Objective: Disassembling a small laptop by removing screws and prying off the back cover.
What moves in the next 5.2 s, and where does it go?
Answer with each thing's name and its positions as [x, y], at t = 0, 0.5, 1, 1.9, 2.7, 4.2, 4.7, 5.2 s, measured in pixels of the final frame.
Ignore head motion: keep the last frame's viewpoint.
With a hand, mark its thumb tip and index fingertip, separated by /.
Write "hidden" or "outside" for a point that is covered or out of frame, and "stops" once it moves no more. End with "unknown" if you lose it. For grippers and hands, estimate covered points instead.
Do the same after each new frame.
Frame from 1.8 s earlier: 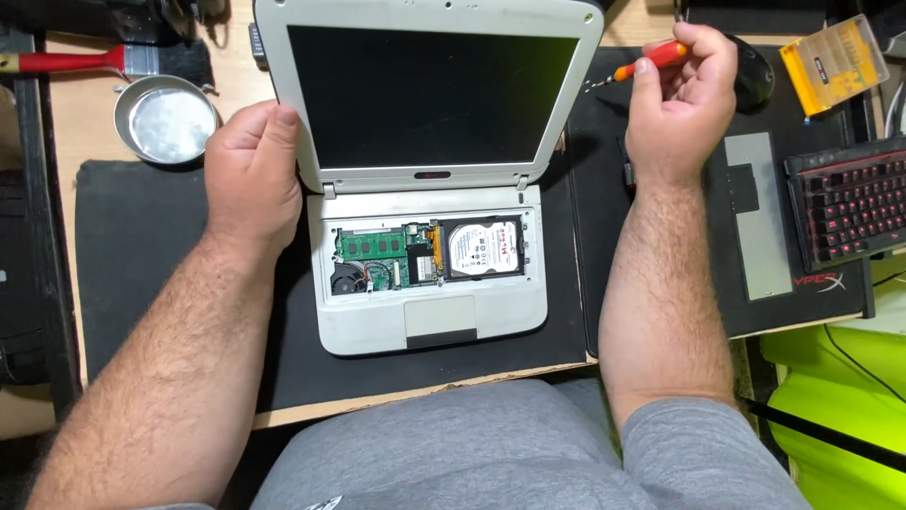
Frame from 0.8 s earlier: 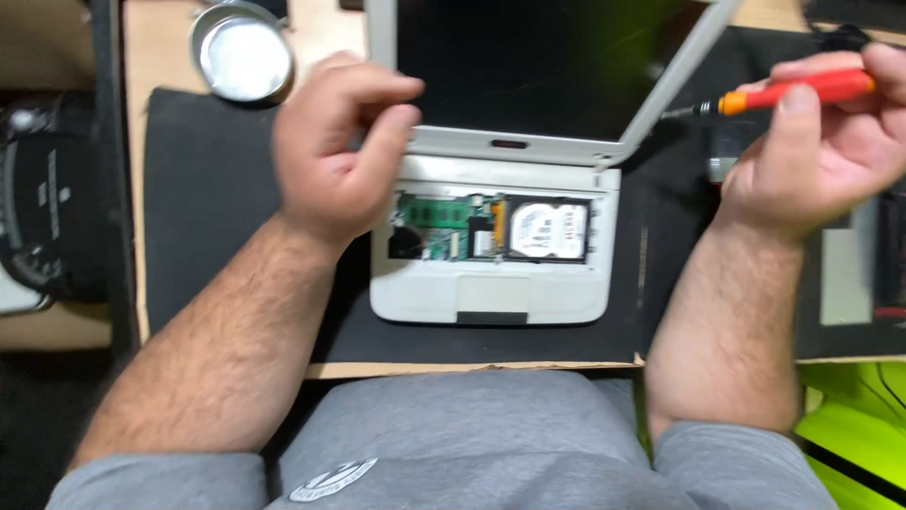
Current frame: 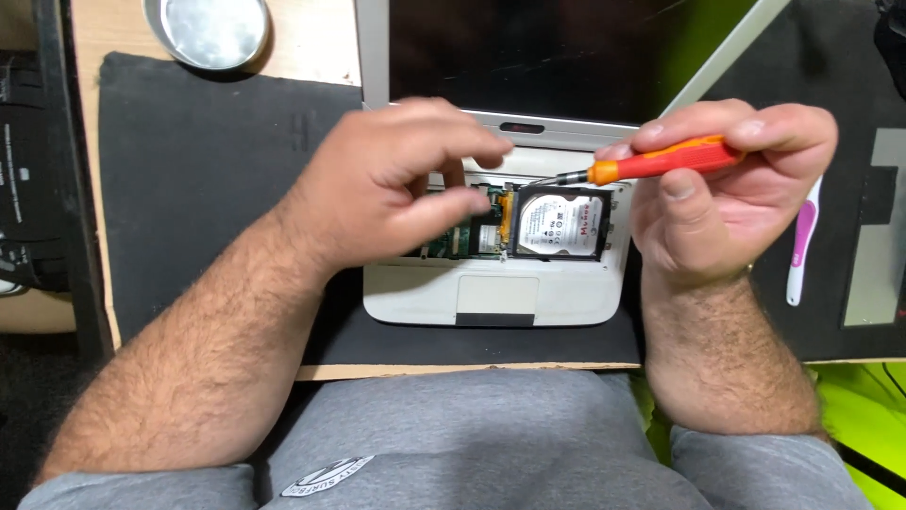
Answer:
red and orange screwdriver: [644, 164] [632, 175] [630, 179] [610, 197] [626, 193] [714, 188] [671, 182] [661, 182]
left hand: [486, 193]/[505, 146] [513, 212]/[523, 192] [509, 200]/[517, 200] [512, 221]/[508, 213] [492, 187]/[513, 181] [444, 153]/[444, 113] [397, 67]/outside [414, 65]/outside
right hand: [672, 172]/[743, 141] [656, 184]/[723, 152] [657, 191]/[726, 159] [630, 214]/[692, 175] [650, 211]/[725, 176] [725, 196]/[784, 176] [665, 178]/[700, 161] [652, 189]/[680, 185]

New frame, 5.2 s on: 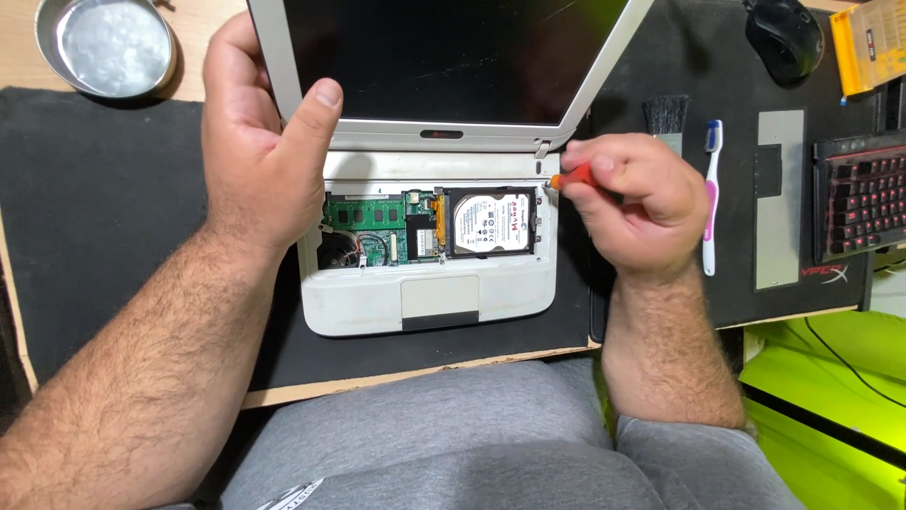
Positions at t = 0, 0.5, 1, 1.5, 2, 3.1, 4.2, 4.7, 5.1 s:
red and orange screwdriver: [575, 177] [602, 183] [602, 200] [601, 195] [592, 204] [649, 277] [659, 303] stops
gray metal cover plate with cutout: [780, 200] [780, 200] [780, 200] [780, 200] [780, 200] [780, 200] [785, 198] [549, 287] [453, 282]
left hand: [329, 85]/[290, 23] [332, 86]/[306, 32] [334, 84]/[309, 31] [336, 88]/[311, 35] [336, 89]/[308, 31] [295, 114]/[310, 79] [239, 120]/[202, 57] [461, 383]/[473, 268] [364, 353]/[359, 261]
right hand: [568, 184]/[591, 178] [589, 166]/[621, 171] [572, 177]/[615, 210] [588, 170]/[615, 177] [570, 174]/[597, 188] [600, 278]/[606, 272] [784, 300]/[868, 253] [641, 377]/[675, 280] [548, 335]/[547, 257]

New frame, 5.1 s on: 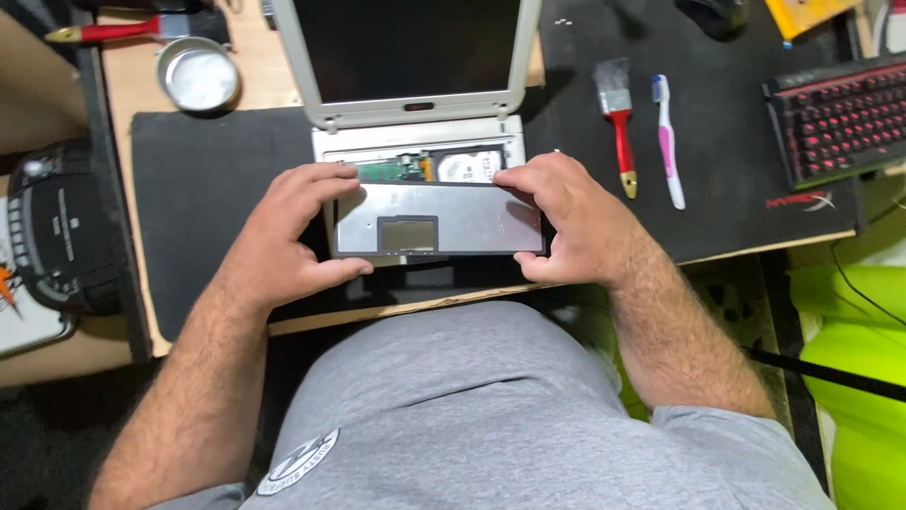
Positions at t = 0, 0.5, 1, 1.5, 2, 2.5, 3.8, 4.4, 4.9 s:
gray metal cover plate with cutout: [440, 220] [415, 199] [413, 189] [405, 190] [422, 179] [424, 178] [426, 180] [429, 178] [434, 176]
left hand: [369, 264]/[357, 185] [357, 242]/[332, 176] [357, 239]/[325, 171] [350, 235]/[324, 169] [367, 224]/[344, 157] [359, 214]/[358, 175] [369, 231]/[349, 186] [368, 229]/[357, 203] [367, 199]/[363, 204]
right hand: [521, 254]/[498, 174] [499, 221]/[510, 167] [511, 190]/[507, 179] [530, 178]/[529, 179] [502, 214]/[509, 213] [503, 210]/[511, 209] [492, 195]/[504, 197] [500, 209]/[513, 208] [507, 200]/[516, 202]

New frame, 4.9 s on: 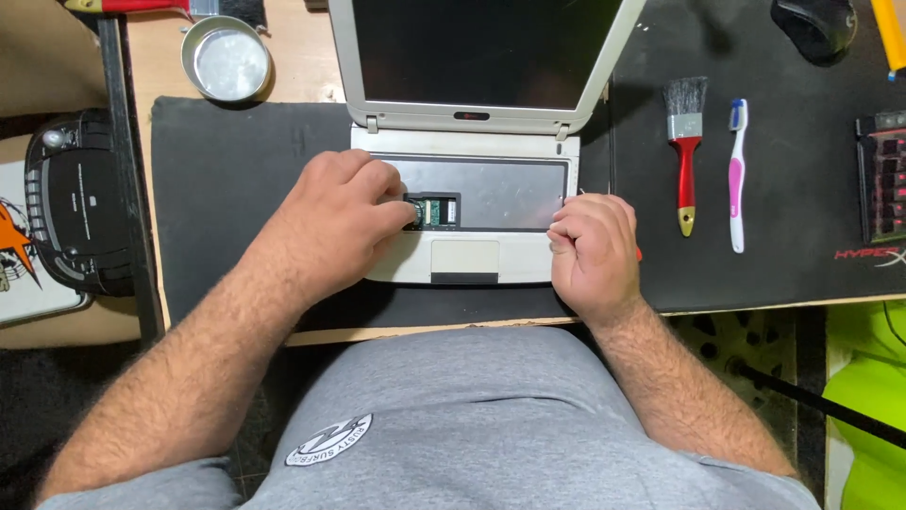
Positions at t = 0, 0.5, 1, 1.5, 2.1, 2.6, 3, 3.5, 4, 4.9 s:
left hand: [397, 213]/[392, 219] [412, 226]/[397, 215] [399, 165]/[400, 159] [390, 161]/[399, 154] [409, 232]/[403, 153] [402, 228]/[376, 163] [396, 226]/[386, 146] [398, 202]/[398, 221] [405, 231]/[398, 217] [448, 255]/[437, 202]
right hand: [548, 228]/[557, 231] [565, 226]/[569, 231] [576, 224]/[582, 227] [565, 214]/[572, 218] [557, 211]/[564, 216] [546, 219]/[553, 223] [568, 218]/[572, 223] [573, 225]/[576, 232] [543, 233]/[550, 231] [540, 233]/[548, 230]

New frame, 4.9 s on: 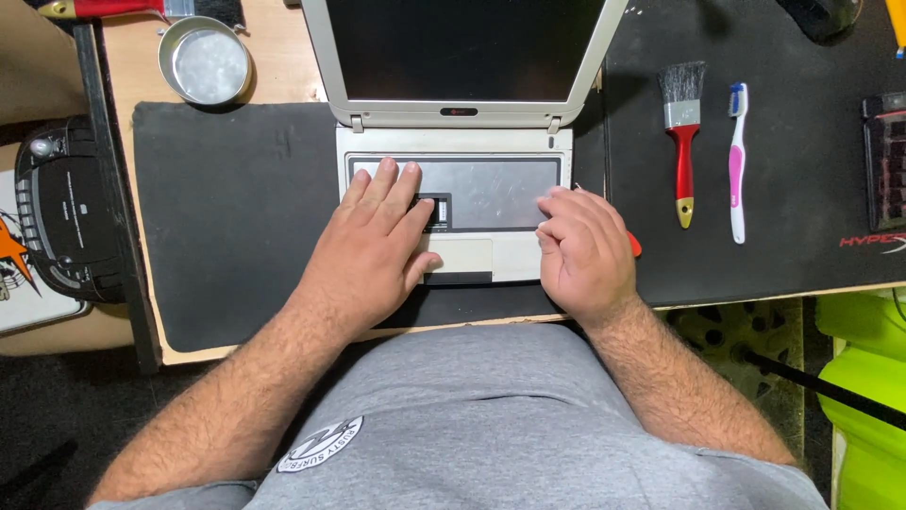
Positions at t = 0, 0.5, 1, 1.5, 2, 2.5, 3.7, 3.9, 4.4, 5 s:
gray metal cover plate with cutout: [456, 193] [459, 189] [459, 189] [460, 185] [454, 170] [449, 178] stops
left hand: [442, 254]/[429, 200] [476, 291]/[439, 180] [372, 221]/[364, 208] [370, 221]/[368, 189] [475, 246]/[488, 222] [497, 255]/[489, 236] [525, 239]/[524, 242] [531, 252]/[534, 254] [532, 255]/[538, 259] [526, 234]/[530, 240]
right hand: [535, 229]/[543, 226] [530, 226]/[544, 227] [533, 224]/[542, 228] [514, 244]/[526, 244] [514, 243]/[530, 242] [569, 228]/[576, 233] [539, 247]/[558, 239] [535, 254]/[554, 245] [538, 256]/[559, 249] [594, 244]/[614, 200]

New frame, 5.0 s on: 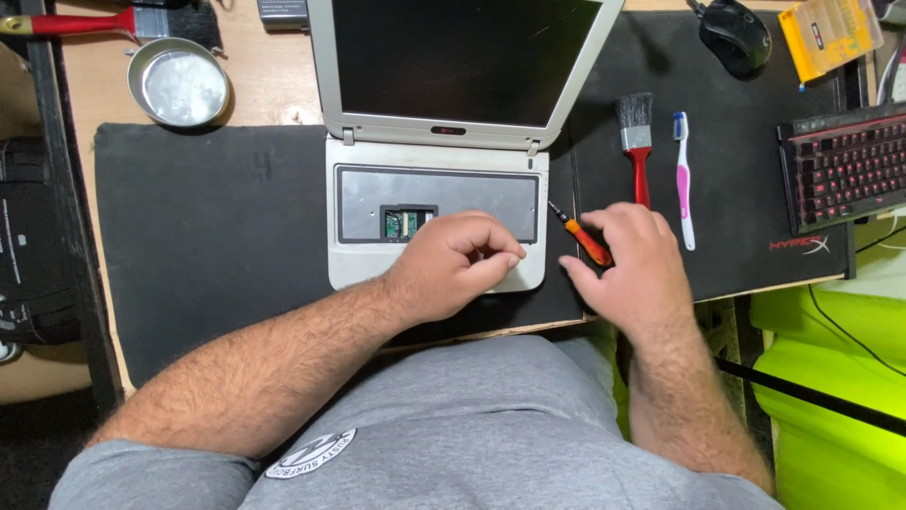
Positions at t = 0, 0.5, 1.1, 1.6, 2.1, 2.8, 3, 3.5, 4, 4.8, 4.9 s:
red and orange screwdriver: [583, 238] [624, 240] [587, 261] [582, 271] [599, 216] [557, 205] [552, 201] [538, 199] [552, 198] [547, 208] [553, 207]
left hand: [513, 252]/[517, 257] [499, 226]/[508, 227] [507, 237]/[512, 235] [514, 253]/[520, 254] [493, 300]/[515, 245] stops
right hand: [569, 259]/[586, 217] [629, 253]/[666, 244] [599, 285]/[636, 272] [590, 299]/[642, 280] [591, 227]/[634, 214] [557, 213]/[590, 197] [548, 216]/[582, 197] [548, 199]/[566, 185] [547, 189]/[586, 190] [547, 197]/[583, 202] [549, 201]/[592, 194]

